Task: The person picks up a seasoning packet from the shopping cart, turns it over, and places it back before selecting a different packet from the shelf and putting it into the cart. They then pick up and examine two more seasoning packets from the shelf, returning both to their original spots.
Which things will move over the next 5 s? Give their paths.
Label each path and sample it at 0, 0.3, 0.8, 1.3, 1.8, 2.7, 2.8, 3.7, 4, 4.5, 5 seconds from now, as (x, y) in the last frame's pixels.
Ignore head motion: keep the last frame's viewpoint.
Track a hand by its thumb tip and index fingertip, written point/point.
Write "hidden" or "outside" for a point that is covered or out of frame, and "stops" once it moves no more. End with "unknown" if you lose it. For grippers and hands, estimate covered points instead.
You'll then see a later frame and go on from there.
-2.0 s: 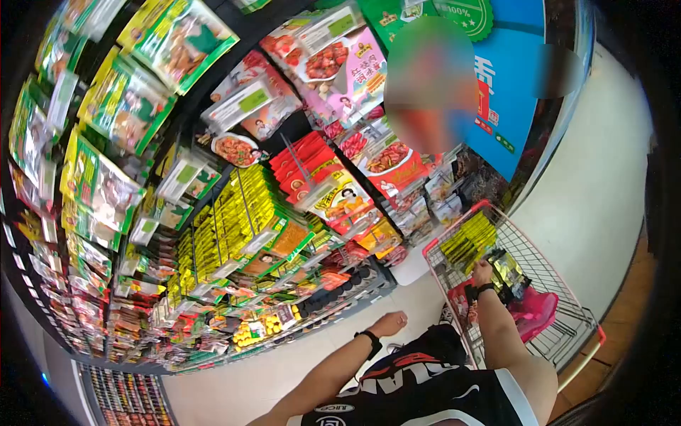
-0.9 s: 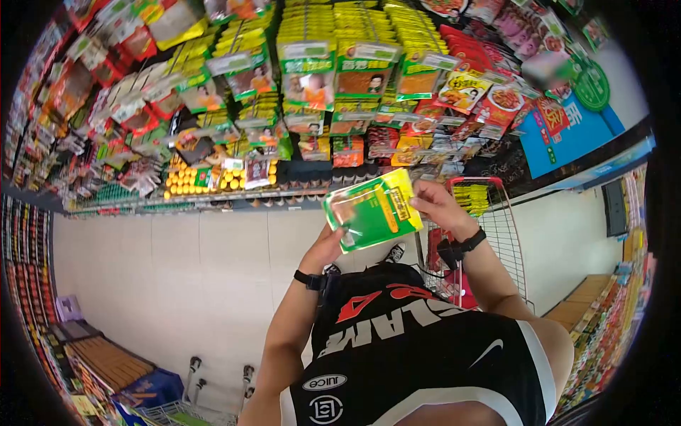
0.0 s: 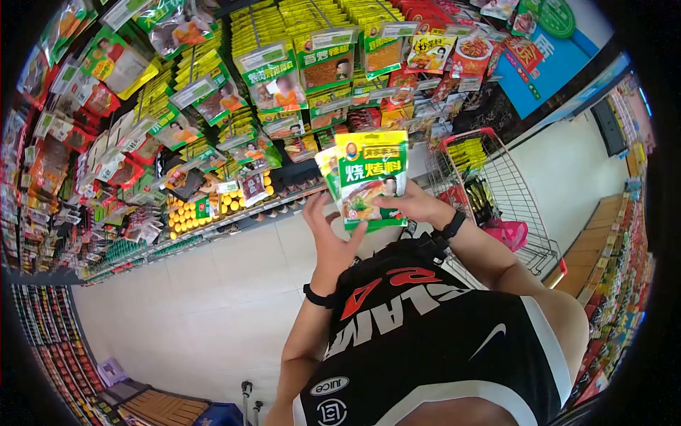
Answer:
green and yellow barbecue seasoning packets: (372, 180) (377, 163) (447, 149) (354, 211) (351, 174) outside outside outside outside outside outside
green and yellow seasoning packet: (338, 183) (339, 199) (275, 226) (323, 187) (344, 178) hidden hidden hidden hidden hidden hidden
left hand: (366, 224)/(346, 199) (358, 225)/(352, 208) (291, 227)/(306, 232) (333, 223)/(327, 207) (362, 212)/(350, 193) (374, 29)/(363, 17) (370, 24)/(359, 13) outside outside (355, 8)/outside (357, 10)/outside
right hand: (376, 201)/(366, 182) (374, 186)/(371, 163) (430, 159)/(419, 173) (376, 201)/(365, 184) (371, 180)/(371, 157) (395, 1)/outside outside outside outside outside outside

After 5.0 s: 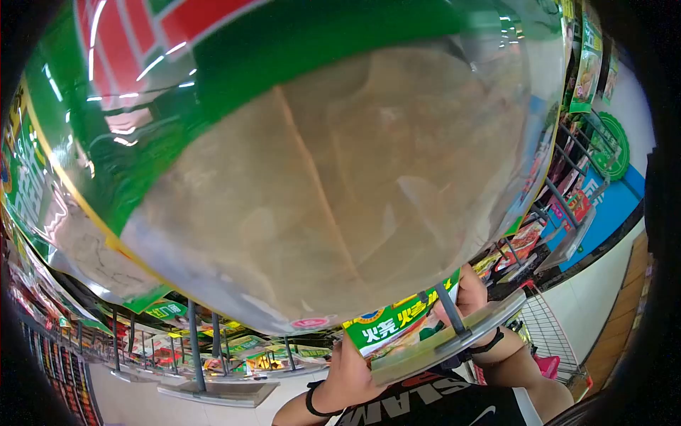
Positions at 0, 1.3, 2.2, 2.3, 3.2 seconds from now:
green and yellow barbecue seasoning packets: (402, 319) (405, 285) (445, 232) (432, 241) (446, 317)
clear plastic price tag holder: (447, 341) (421, 310) (436, 328) stops
left hand: (404, 360)/(381, 319) (404, 331)/(399, 309) (420, 268)/(428, 215) (411, 260)/(420, 208) outside
right hand: (435, 304)/(431, 279) (438, 322)/(446, 298) (479, 356)/(487, 349) (480, 360)/(488, 353) (494, 396)/(497, 392)

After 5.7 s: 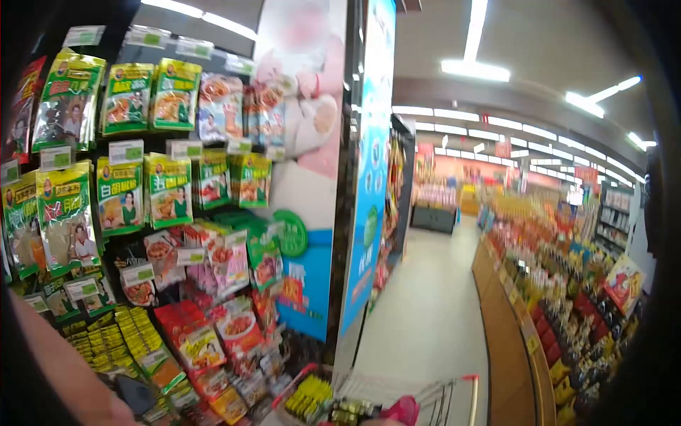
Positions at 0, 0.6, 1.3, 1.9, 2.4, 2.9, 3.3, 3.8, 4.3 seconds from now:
left hand: outside/(332, 369) outside unknown
right hand: outside outside outside outside outside outside (299, 418)/(303, 416) (309, 409)/(309, 404) (311, 409)/(313, 412)

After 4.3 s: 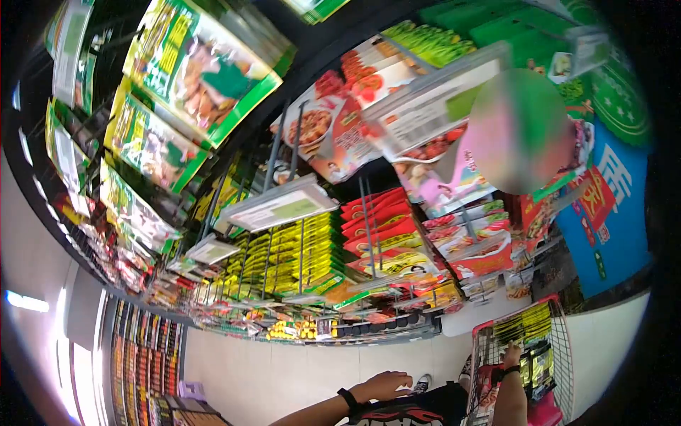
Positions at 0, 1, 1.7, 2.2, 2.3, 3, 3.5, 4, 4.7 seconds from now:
green and yellow barbecue seasoning packet: hidden (509, 368) (378, 399) (316, 403) (312, 400) (290, 386) (288, 383) (293, 382) (294, 385)
left hand: (410, 392)/(407, 387) (354, 404)/(356, 399) (330, 410)/(328, 398) (309, 399)/(323, 385) (308, 397)/(317, 381) (285, 392)/(287, 377) stops
right hand: (510, 341)/(509, 345) (509, 366)/(507, 369) (390, 407)/(388, 404) (303, 407)/(305, 403) (301, 405)/(302, 401) (295, 392)/(306, 395) (294, 388)/(303, 390) (302, 384)/(307, 384) (304, 387)/(307, 386)

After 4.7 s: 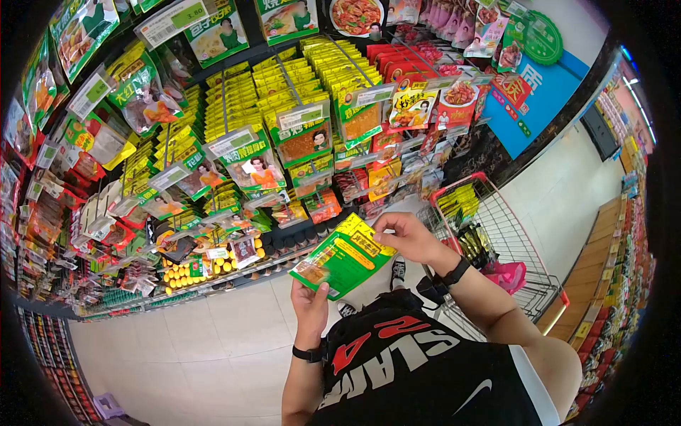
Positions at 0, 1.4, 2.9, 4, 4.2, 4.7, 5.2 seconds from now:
green and yellow barbecue seasoning packet: (343, 257) (346, 261) (308, 264) (331, 69) (319, 54) (292, 56) (293, 50)
left hand: (327, 282)/(311, 262) (324, 281)/(312, 258) (303, 278)/(300, 258) (308, 24)/(284, 11) (331, 13)/outside outside (342, 2)/outside
right hand: (375, 238)/(376, 237) (379, 241)/(366, 245) (340, 264)/(331, 233) (376, 66)/(371, 73) (374, 47)/(366, 52) (363, 42)/(348, 43) (352, 40)/(341, 40)

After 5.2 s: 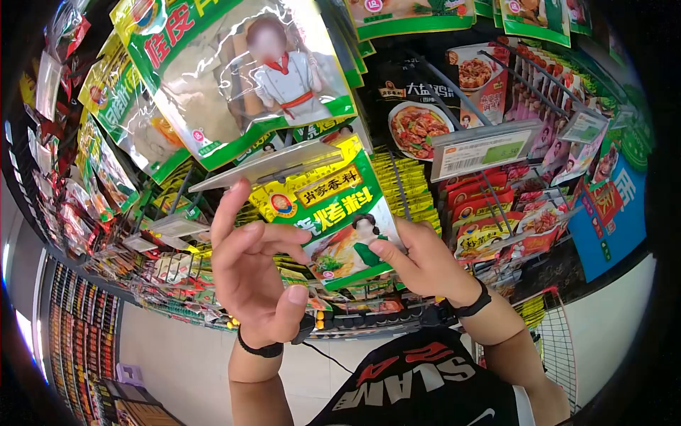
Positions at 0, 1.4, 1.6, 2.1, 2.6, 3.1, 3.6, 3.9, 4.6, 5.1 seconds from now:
green and yellow barbecue seasoning packet: (328, 213) (335, 186) (330, 169) (335, 141) (330, 144) stops
yellow-topped seasoning packet: hidden hidden hidden hidden hidden hidden hidden (521, 328) (518, 326) (536, 331)
clear plastic price tag holder: (266, 165) (293, 189) stops
left hand: (303, 287)/(246, 217) (355, 226)/(346, 160) (359, 205)/(345, 138) (354, 163)/(340, 105) (363, 215)/(355, 175) (415, 388)/(416, 387) (429, 395)/(426, 397) (535, 371)/(518, 381) (505, 367)/(492, 377) (418, 385)/(419, 387)
right hand: (371, 247)/(368, 231) (386, 254)/(406, 212) (389, 276)/(400, 252) (398, 316)/(408, 310) (448, 316)/(453, 309) (520, 361)/(521, 361) (534, 377)/(533, 378) (517, 330)/(515, 335) (512, 328)/(511, 333) (533, 339)/(528, 338)

